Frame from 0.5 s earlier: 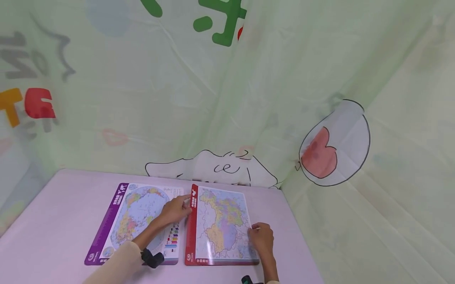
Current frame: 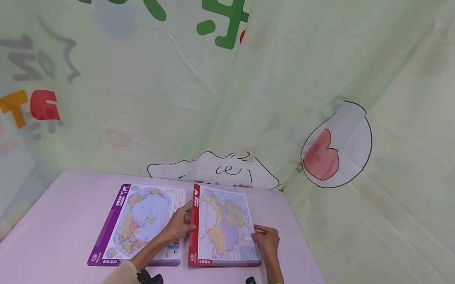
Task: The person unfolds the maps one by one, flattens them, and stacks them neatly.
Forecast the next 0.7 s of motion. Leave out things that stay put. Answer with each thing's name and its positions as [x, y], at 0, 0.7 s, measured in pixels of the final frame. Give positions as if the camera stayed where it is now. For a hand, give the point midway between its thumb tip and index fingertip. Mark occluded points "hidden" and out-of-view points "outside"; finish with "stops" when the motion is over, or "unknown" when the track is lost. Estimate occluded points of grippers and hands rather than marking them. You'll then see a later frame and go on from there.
left hand: [205, 212] [192, 208]
right hand: [264, 231] [259, 222]

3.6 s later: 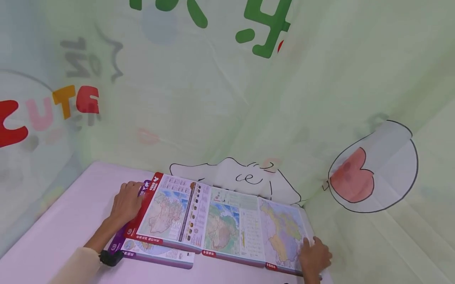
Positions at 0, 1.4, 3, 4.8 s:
red-bordered folding China map: [224, 225] [228, 224] [231, 231] [231, 231]
purple-bordered folding world map: [155, 250] [154, 256] [155, 256] [165, 267]
left hand: [154, 189] [153, 199] [131, 243] unknown
right hand: [317, 233] [247, 238] [202, 271] [222, 267]

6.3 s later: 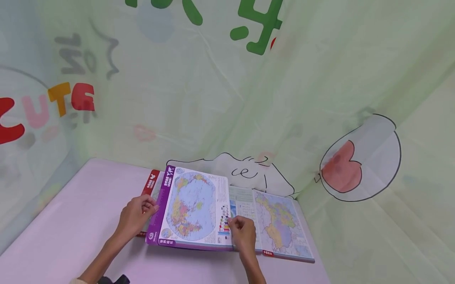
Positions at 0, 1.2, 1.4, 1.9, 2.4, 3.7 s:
purple-bordered folding world map: [193, 208] [202, 209] [206, 209] [219, 210] [224, 212] [220, 215]
left hand: [168, 208] [175, 205] [173, 206] [166, 203] [158, 200] [147, 202]
right hand: [240, 222] [247, 219] [255, 219] [290, 226] [314, 233] [319, 236]

